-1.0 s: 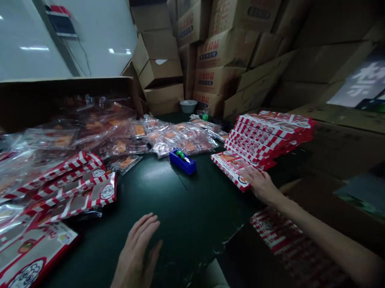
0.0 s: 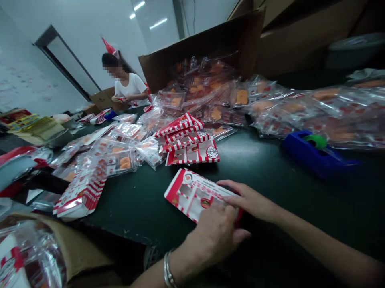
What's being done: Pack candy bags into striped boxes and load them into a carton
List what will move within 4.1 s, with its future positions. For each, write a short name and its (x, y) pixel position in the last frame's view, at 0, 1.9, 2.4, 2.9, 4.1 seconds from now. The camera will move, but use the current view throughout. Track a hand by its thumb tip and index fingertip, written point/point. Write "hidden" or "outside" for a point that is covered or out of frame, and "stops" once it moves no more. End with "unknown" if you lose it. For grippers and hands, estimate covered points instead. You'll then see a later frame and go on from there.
red and white striped box: (200, 197) outside (304, 263) (317, 276) (283, 282)
clear candy bag: hidden (236, 252) (219, 244) (212, 242) hidden
left hand: (239, 235)/(232, 215) (250, 220)/(238, 209) (255, 234)/(265, 241) (207, 234)/(200, 225) (229, 221)/(222, 198)
right hand: (225, 197)/(218, 187) outside outside/(316, 245) outside/(378, 268) (286, 243)/(283, 207)

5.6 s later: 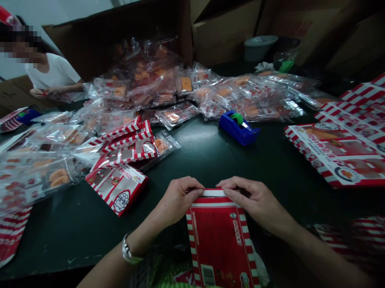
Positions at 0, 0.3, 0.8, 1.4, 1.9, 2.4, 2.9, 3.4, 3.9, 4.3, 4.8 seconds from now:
red and white striped box: (221, 238) (219, 241) (222, 238) (217, 236) (214, 222) (213, 217) (213, 214) (202, 187) (212, 188) (214, 180) (213, 181)
left hand: (203, 190)/(207, 196) (204, 190)/(202, 195) (203, 190)/(205, 198) (198, 196)/(202, 195) (196, 191)/(194, 196) (195, 187)/(194, 191) (194, 187)/(193, 190) (183, 177)/(178, 162) (209, 212)/(222, 206) (211, 206)/(222, 198) (216, 210)/(227, 204)
right hand: (225, 190)/(223, 195) (222, 192)/(227, 194) (238, 198)/(228, 196) (233, 196)/(225, 194) (256, 148)/(247, 148) (249, 116)/(247, 119) (253, 128)/(249, 129) (265, 123)/(264, 130) (232, 198)/(232, 205) (268, 222)/(264, 233) (245, 199)/(249, 210)

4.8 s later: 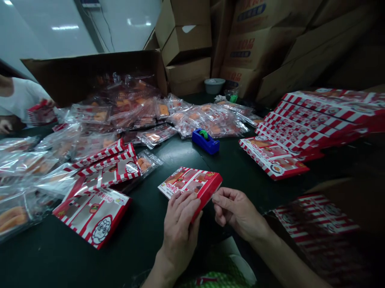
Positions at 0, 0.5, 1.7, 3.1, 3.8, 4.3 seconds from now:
red and white striped box: (190, 186) (195, 193) (273, 154) hidden hidden (270, 154)
red and white striped box: (105, 162) (105, 162) (105, 162) (105, 162) (127, 147) (201, 188)
clear candy bag: hidden hidden hidden (137, 228) (145, 230) (146, 236)
left hand: (195, 211)/(201, 201) (191, 215)/(192, 200) (201, 188)/(209, 176) (117, 235)/(101, 202) (104, 240)/(110, 226) (113, 246)/(108, 230)
right hand: (212, 194)/(219, 205) (203, 193)/(204, 187) (297, 168)/(277, 162) unknown

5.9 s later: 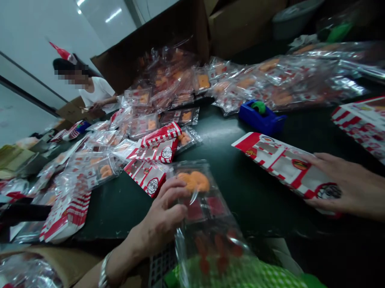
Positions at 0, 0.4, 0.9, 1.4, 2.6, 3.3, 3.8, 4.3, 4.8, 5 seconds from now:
red and white striped box: (289, 170) (289, 182) (282, 194) hidden (240, 181) (205, 180) (231, 222) (214, 231) (206, 227) (203, 224)
clear candy bag: (206, 224) (211, 202) (201, 212) (190, 192) (193, 184) hidden hidden hidden hidden hidden
left hand: (181, 207)/(188, 212) (207, 188)/(199, 161) (197, 194)/(205, 177) (200, 172)/(211, 163) (189, 179)/(184, 177) (195, 175)/(195, 168) (198, 186)/(192, 165) (197, 188)/(197, 190) (201, 189)/(198, 194) (203, 187)/(204, 189)
right hand: (301, 189)/(292, 156) (325, 212)/(302, 168) (330, 219)/(288, 179) unknown

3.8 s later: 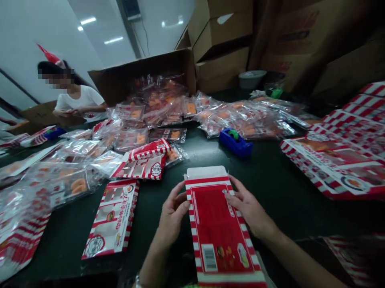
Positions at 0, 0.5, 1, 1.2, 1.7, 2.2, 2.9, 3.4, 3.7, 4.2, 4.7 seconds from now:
red and white striped box: (220, 228) (206, 247) (203, 249) (201, 247) (199, 239) (201, 241) (201, 244) (203, 225) (202, 217) (201, 215) (196, 201)
left hand: (189, 199)/(183, 178) (186, 203)/(185, 205) (190, 203)/(187, 208) (192, 201)/(193, 203) (184, 197)/(184, 202) (182, 203)/(188, 206) (182, 204)/(186, 207) (182, 199)/(184, 206) (183, 197)/(183, 203) (182, 195)/(182, 201) (178, 183)/(173, 175)
right hand: (228, 188)/(226, 173) (216, 203)/(216, 208) (214, 203)/(217, 209) (207, 200)/(208, 201) (210, 201)/(207, 199) (211, 202)/(208, 202) (214, 207)/(210, 207) (248, 156)/(246, 155) (244, 132)/(243, 135) (247, 143)/(245, 144) (251, 140)/(250, 145)

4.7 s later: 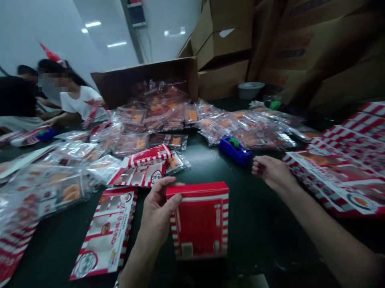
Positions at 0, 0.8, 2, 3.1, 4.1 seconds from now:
red and white striped box: (200, 220) (219, 221) hidden hidden hidden
red and white striped box: (147, 156) (147, 156) (147, 156) (214, 187) (241, 219)
clear candy bag: (131, 144) (131, 144) (131, 144) (131, 144) (138, 235)
left hand: (181, 199)/(175, 189) (207, 241)/(204, 221) (111, 221)/(103, 209) (141, 137)/(138, 137) (139, 204)/(143, 190)

